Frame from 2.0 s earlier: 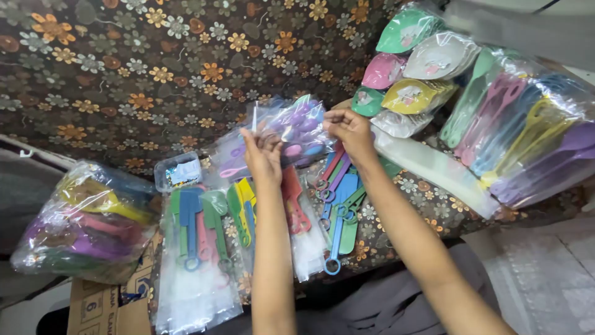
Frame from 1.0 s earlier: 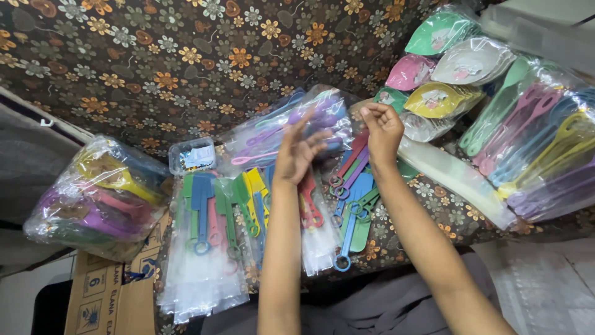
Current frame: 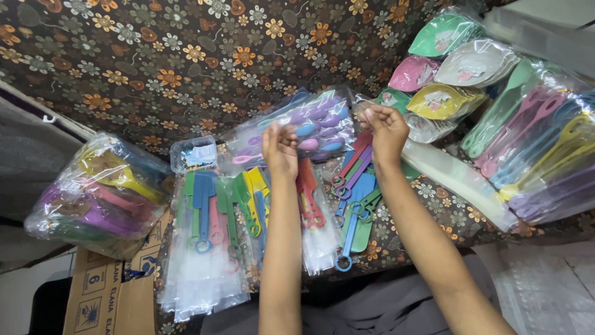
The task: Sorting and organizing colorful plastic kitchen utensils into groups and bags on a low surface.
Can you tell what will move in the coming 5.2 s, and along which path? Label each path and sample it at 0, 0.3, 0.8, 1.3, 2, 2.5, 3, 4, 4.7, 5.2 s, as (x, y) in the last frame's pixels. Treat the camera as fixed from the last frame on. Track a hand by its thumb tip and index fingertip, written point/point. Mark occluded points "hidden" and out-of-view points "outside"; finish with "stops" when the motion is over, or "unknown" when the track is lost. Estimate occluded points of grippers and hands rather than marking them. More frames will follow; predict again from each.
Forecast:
red plastic spatula: (358, 150) (358, 150) (358, 150) (358, 150) (360, 146) (356, 133) (359, 123) (341, 116) (276, 122) (273, 130)
clear plastic sleeve: (321, 112) (342, 107) (340, 110) (316, 128) (298, 132) (294, 130) (291, 129) (287, 129) (284, 123) (280, 130)
left hand: (273, 124)/(275, 126) (319, 133)/(335, 124) (315, 124)/(329, 108) (297, 123)/(303, 113) (273, 125)/(275, 132) (262, 127)/(267, 130) (264, 128)/(269, 131) (311, 127)/(311, 125) (319, 125)/(319, 128) (324, 129)/(326, 130)
right hand: (368, 110)/(372, 105) (367, 108)/(374, 105) (342, 121)/(347, 114) (326, 144)/(326, 138) (342, 175)/(336, 174) (364, 117)/(363, 113) (400, 106)/(414, 105) (382, 107)/(408, 102) (336, 128)/(338, 121) (327, 131)/(325, 120)

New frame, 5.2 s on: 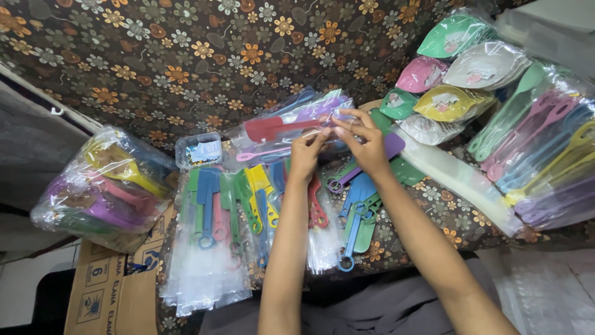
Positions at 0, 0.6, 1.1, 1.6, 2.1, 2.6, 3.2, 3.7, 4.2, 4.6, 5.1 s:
red plastic spatula: (282, 128) (188, 105) (194, 176) (205, 189) (209, 197) stops
clear plastic sleeve: (288, 128) (203, 106) (196, 196) (203, 203) (208, 219) stops
clear plastic sleeve: hidden hidden hidden hidden hidden (459, 177) (430, 137) (341, 107) (328, 110) (313, 118) (297, 125)
left hand: (332, 128)/(334, 129) (257, 109)/(253, 106) (188, 214)/(192, 219) (224, 212)/(207, 204) (368, 190)/(362, 181) (479, 177)/(445, 158) (426, 125)/(423, 112) (322, 113)/(313, 98) (289, 122)/(300, 112) (312, 123)/(314, 117) (306, 124)/(308, 129)
right hand: (336, 130)/(334, 118) (333, 141)/(333, 143) (332, 140)/(331, 141) (337, 133)/(336, 135) (344, 153)/(342, 152) (348, 170)/(341, 163) (348, 165)/(339, 162) (355, 135)/(349, 107) (374, 106)/(379, 97) (356, 115)/(363, 102) (356, 111)/(359, 107)

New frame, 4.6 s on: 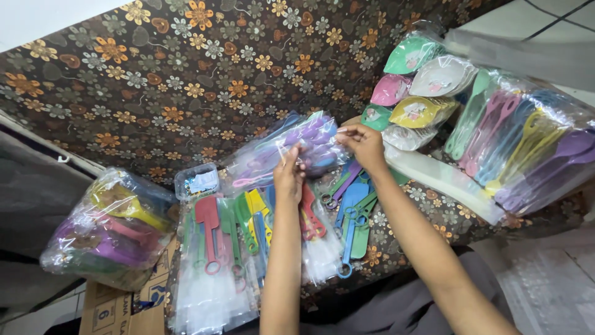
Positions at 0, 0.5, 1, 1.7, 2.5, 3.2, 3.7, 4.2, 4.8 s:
green plastic spatula: (339, 181) (339, 181) (339, 181) (347, 167) (371, 123) (363, 130) (340, 137) (323, 141) (313, 147)
clear plastic sleeve: (297, 144) (284, 152) (282, 152) (281, 152) (279, 151) (280, 150) (278, 152) (286, 152) (293, 153)
left hand: (297, 149)/(299, 144) (293, 150)/(295, 155) (281, 153)/(287, 159) (278, 153)/(284, 161) (273, 155)/(280, 160) (278, 153)/(285, 157) (280, 152)/(285, 155) (285, 153)/(287, 155) (290, 154)/(289, 155)
right hand: (336, 138)/(341, 125) (336, 134)/(338, 130) (338, 140)/(338, 142) (339, 184)/(334, 181) (406, 113)/(430, 113) (394, 117)/(426, 112) (387, 119)/(397, 114) (366, 123)/(378, 117) (359, 126)/(365, 122)

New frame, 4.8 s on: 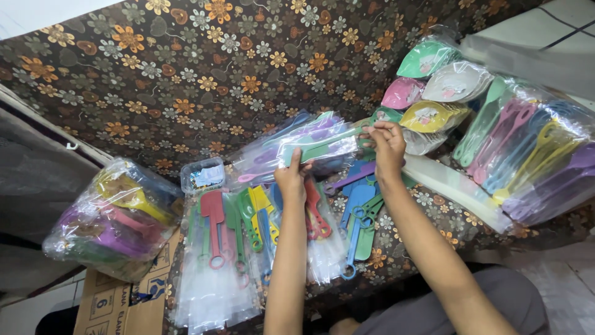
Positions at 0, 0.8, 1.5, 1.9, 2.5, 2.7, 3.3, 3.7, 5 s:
green plastic spatula: (323, 146) (285, 154) (284, 155) (291, 156) (335, 164) (329, 159) (220, 146) (222, 227) (234, 216)
clear plastic sleeve: (302, 151) (296, 151) (294, 153) (298, 154) (341, 160) (334, 160) (227, 162) (221, 248) (239, 235)
left hand: (299, 151)/(298, 152) (307, 150)/(306, 151) (310, 149)/(313, 157) (320, 145)/(318, 162) (341, 158)/(341, 150) (330, 163)/(335, 151) (247, 165)/(227, 148) (225, 237)/(213, 221) (444, 188)/(451, 175)
right hand: (371, 127)/(377, 123) (347, 137)/(343, 141) (338, 147)/(345, 138) (341, 143)/(348, 138) (340, 149)/(351, 119) (335, 154)/(335, 147) (340, 146)/(339, 152) (333, 151)/(343, 161) (335, 185)/(328, 180)

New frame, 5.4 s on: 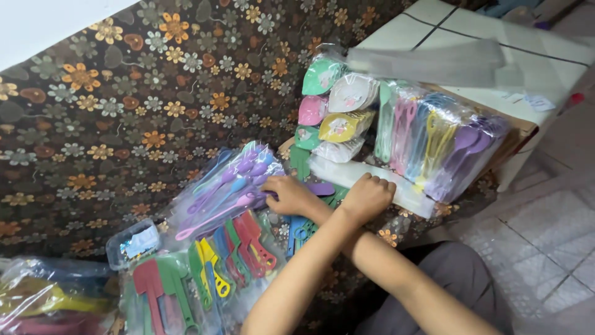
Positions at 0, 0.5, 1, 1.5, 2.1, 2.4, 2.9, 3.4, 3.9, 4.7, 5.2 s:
purple plastic spatula: (309, 190) (308, 188) (276, 182) (315, 140) (310, 138) (314, 137) (310, 146) (295, 154) (308, 161) (299, 144) (296, 146)
clear plastic sleeve: (374, 181) (373, 180) (339, 163) (252, 162) (251, 156) (256, 145) (240, 159) (223, 182) (217, 190) (212, 187) (211, 187)
left hand: (388, 192)/(388, 192) (407, 193)/(382, 181) (342, 152)/(339, 142) (207, 175)/(208, 172) (193, 197)/(218, 165) (219, 181)/(255, 160) (245, 176)/(268, 172) (241, 176)/(241, 171) (226, 179)/(231, 179) (216, 183)/(224, 185) (216, 183)/(223, 187)
right hand: (267, 199)/(260, 193) (267, 193)/(261, 187) (271, 183)/(270, 175) (298, 132)/(297, 144) (293, 141)/(295, 137) (300, 132)/(300, 136) (290, 138)/(290, 142) (274, 159)/(278, 156) (303, 140)/(292, 147) (335, 122)/(320, 137) (334, 123)/(317, 138)

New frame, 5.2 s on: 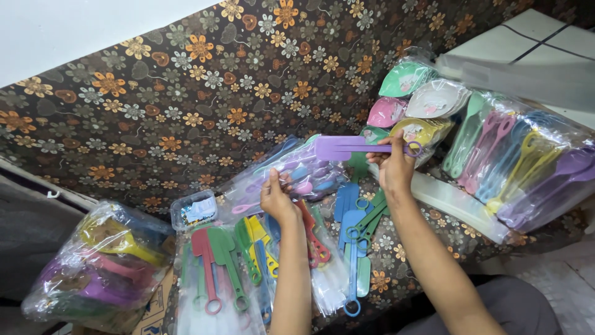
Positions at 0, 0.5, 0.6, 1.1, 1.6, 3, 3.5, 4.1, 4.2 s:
purple plastic spatula: (359, 147) (356, 148) (355, 149) (352, 152) (337, 162) (289, 170) (286, 172) (285, 163) (285, 168)
clear plastic sleeve: (274, 172) (276, 169) (276, 169) (275, 173) (288, 175) (286, 172) (286, 174) (289, 164) (289, 169)
left hand: (273, 170)/(279, 175) (282, 168)/(276, 164) (289, 167)/(284, 165) (286, 169)/(287, 175) (313, 167)/(307, 169) (307, 166)/(305, 169) (325, 171)/(322, 174) (290, 165)/(302, 171) (277, 172)/(285, 172)
right hand: (404, 131)/(381, 143) (400, 131)/(379, 143) (397, 132)/(377, 144) (393, 132)/(373, 146) (373, 137)/(358, 152) (347, 155)/(343, 155) (330, 167)/(330, 167) (338, 158)/(341, 153) (341, 157)/(344, 153)

